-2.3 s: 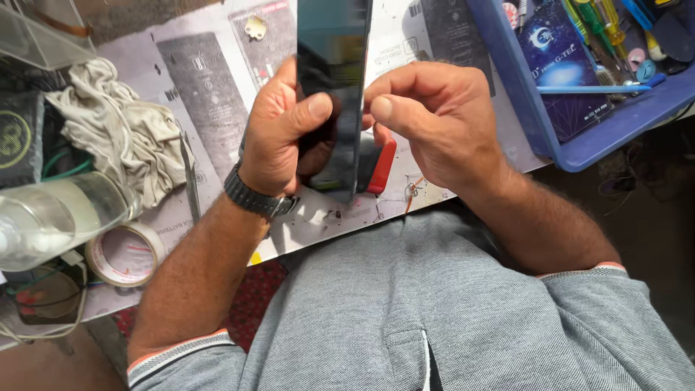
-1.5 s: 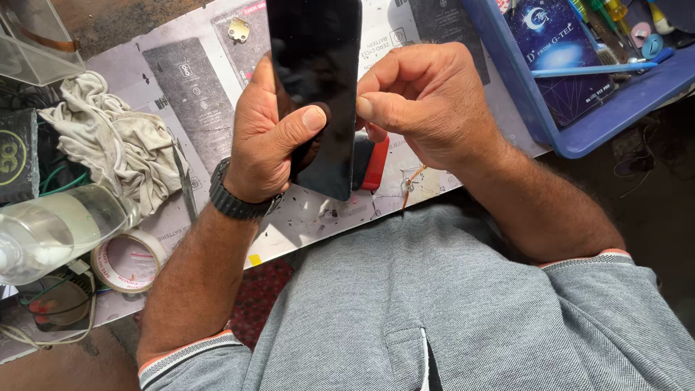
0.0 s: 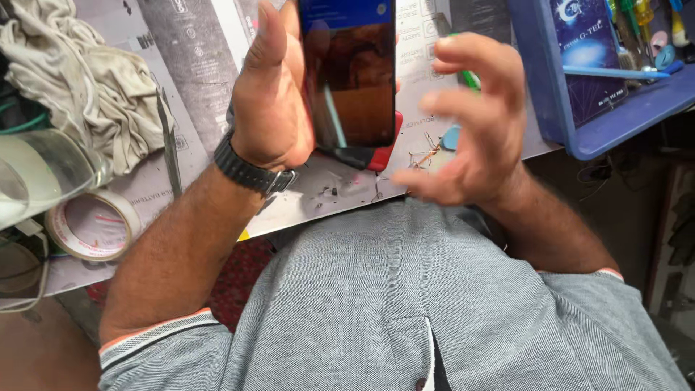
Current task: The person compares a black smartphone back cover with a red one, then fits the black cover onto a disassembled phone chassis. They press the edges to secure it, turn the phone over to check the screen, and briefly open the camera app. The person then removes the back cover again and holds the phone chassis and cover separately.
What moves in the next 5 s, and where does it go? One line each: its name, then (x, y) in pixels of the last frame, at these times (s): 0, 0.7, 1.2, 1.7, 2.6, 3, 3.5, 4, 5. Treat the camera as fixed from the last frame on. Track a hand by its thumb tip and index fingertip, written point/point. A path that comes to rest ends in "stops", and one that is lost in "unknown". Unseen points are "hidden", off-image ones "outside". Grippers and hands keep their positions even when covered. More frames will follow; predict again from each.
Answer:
black smartphone chassis with exposed battery: (350, 49) (352, 43) (335, 38) (334, 33) (326, 19) (379, 23) (483, 24) (488, 39) outside
left hand: (260, 19)/outside (262, 42)/outside (255, 39)/outside (248, 42)/outside (220, 58)/outside (297, 66)/(399, 7) (424, 68)/(526, 51) (425, 78)/(543, 60) (459, 123)/(483, 54)
right hand: (394, 170)/(428, 94) (370, 157)/(404, 39) (373, 190)/(382, 123) (373, 169)/(378, 86) (381, 125)/(366, 90) (406, 128)/(392, 104) (472, 156)/(460, 129) (468, 154)/(459, 128) (500, 133)/(500, 91)

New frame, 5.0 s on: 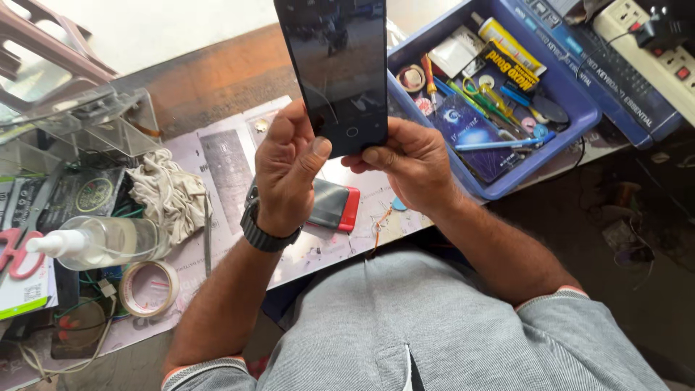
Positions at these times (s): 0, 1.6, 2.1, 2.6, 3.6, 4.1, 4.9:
black smartphone chassis with exposed battery: (339, 63) hidden hidden hidden (177, 136) (156, 132) (173, 101)
black phone back cover: (320, 203) (320, 203) (307, 191) (304, 188) (276, 172) (276, 162) (329, 145)
right hand: (369, 154)/(359, 132) (338, 139)/(338, 145) (307, 218)/(296, 172) (307, 210)/(296, 167) (259, 217)/(264, 164) (276, 194)/(262, 142) (347, 130)/(294, 144)

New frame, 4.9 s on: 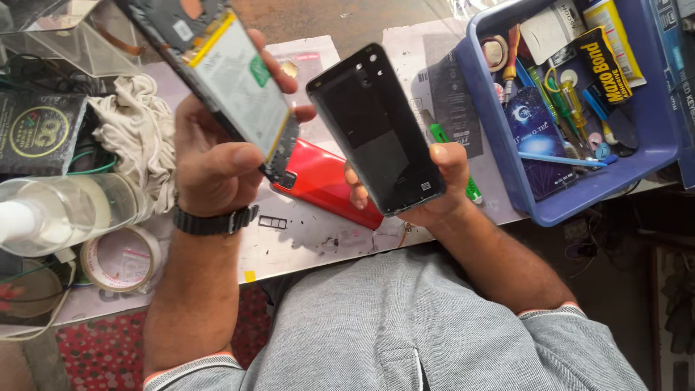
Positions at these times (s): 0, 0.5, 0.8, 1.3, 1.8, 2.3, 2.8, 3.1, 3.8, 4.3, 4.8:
black smartphone chassis with exposed battery: (217, 71) (306, 73) (323, 41) (603, 137) (528, 150) (436, 172) (433, 158) (436, 151) (466, 102) (509, 94) (506, 101)
black phone back cover: (376, 130) (392, 76) (434, 105) (533, 165) (584, 194) (506, 184) (468, 159) (470, 151) hidden hidden hidden
left hand: (256, 154)/(259, 50) (337, 157)/(316, 64) (343, 115)/(254, 35) (508, 166)/(538, 232) (519, 251)/(493, 142) (449, 265)/(456, 162) (436, 245)/(447, 145) (439, 239)/(446, 135) (476, 184)/(449, 159) (505, 196)/(455, 204) (531, 221)/(454, 180)
right hand: (441, 151)/(358, 144) (398, 162)/(408, 68) (438, 162)/(431, 88) (536, 228)/(506, 142) (575, 259)/(548, 162) (467, 247)/(529, 183) (439, 230)/(495, 162) (444, 226)/(483, 155) (487, 150)/(412, 114) (550, 146)/(399, 107) (510, 201)/(417, 133)

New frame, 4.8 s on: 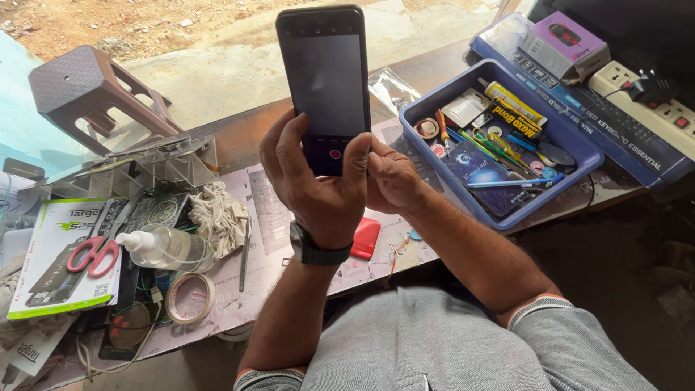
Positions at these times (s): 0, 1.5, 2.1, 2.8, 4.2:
black smartphone chassis with exposed battery: (326, 89) (347, 108) (347, 84) (347, 71) (293, 107)
left hand: (362, 138)/(305, 117) (371, 178)/(323, 151) (370, 167)/(327, 153) (375, 157)/(336, 136) (347, 146)/(280, 118)
right hand: (371, 145)/(323, 130) (412, 134)/(341, 158) (407, 119)/(351, 138) (410, 108)/(347, 136) (387, 134)/(351, 117)

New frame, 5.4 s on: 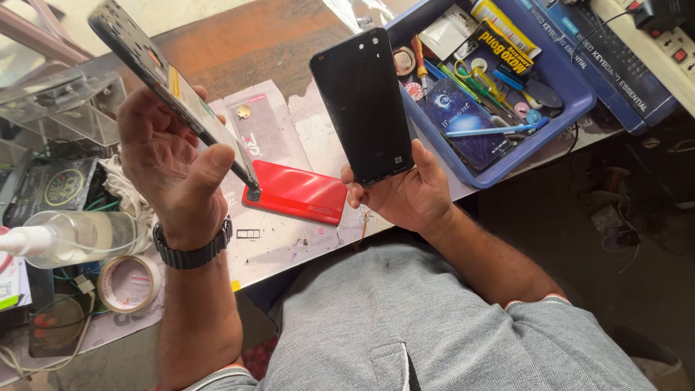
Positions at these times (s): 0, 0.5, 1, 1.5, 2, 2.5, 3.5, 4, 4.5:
black smartphone chassis with exposed battery: (179, 92) (181, 126) (177, 123) (190, 122) (190, 123) (192, 123) (204, 119) (199, 124) (198, 124)
black phone back cover: (362, 106) (338, 113) (313, 123) (310, 122) stops
left hand: (223, 150)/(165, 94) (195, 178)/(192, 113) (175, 169)/(210, 114) (184, 166)/(222, 114) (187, 166)/(222, 113) (189, 166)/(224, 113) (191, 159)/(225, 106) (187, 165)/(228, 113) (188, 165)/(226, 110)
right hand: (421, 137)/(361, 148) (393, 134)/(343, 157) (369, 131)/(322, 153) (367, 127)/(317, 148) (365, 125)/(315, 147) (366, 126)/(318, 147) (365, 121)/(315, 143) stops

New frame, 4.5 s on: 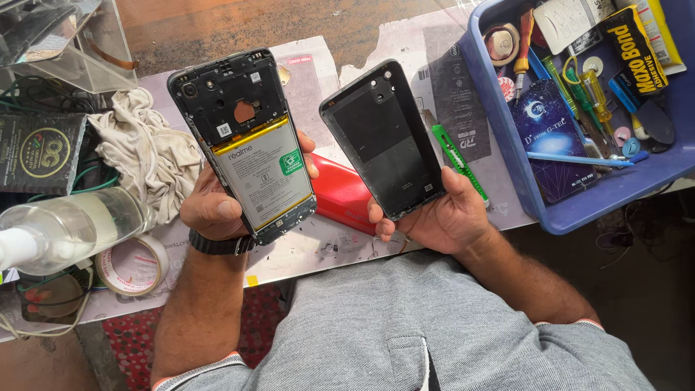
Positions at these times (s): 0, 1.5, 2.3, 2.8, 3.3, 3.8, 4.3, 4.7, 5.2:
black smartphone chassis with exposed battery: (245, 146) (262, 144) (261, 145) (251, 150) (220, 142) (170, 208) (140, 231) (150, 211) (160, 178)
black phone back cover: (382, 140) (391, 137) (389, 137) (384, 141) (399, 138) (351, 164) (316, 154) (367, 158) (378, 162)
left hand: (233, 208)/(280, 123) (242, 201)/(287, 125) (243, 203)/(288, 126) (234, 208)/(285, 124) (212, 218)/(261, 129) (121, 236)/(142, 180) (84, 261)/(94, 208) (132, 256)/(152, 163) (152, 231)/(185, 128)
right hand: (452, 164)/(383, 173) (450, 161)/(385, 174) (449, 160)/(382, 174) (452, 165)/(381, 177) (464, 172)/(392, 182) (395, 216)/(359, 163) (343, 192)/(328, 143) (438, 185)/(390, 183) (448, 171)/(393, 175)

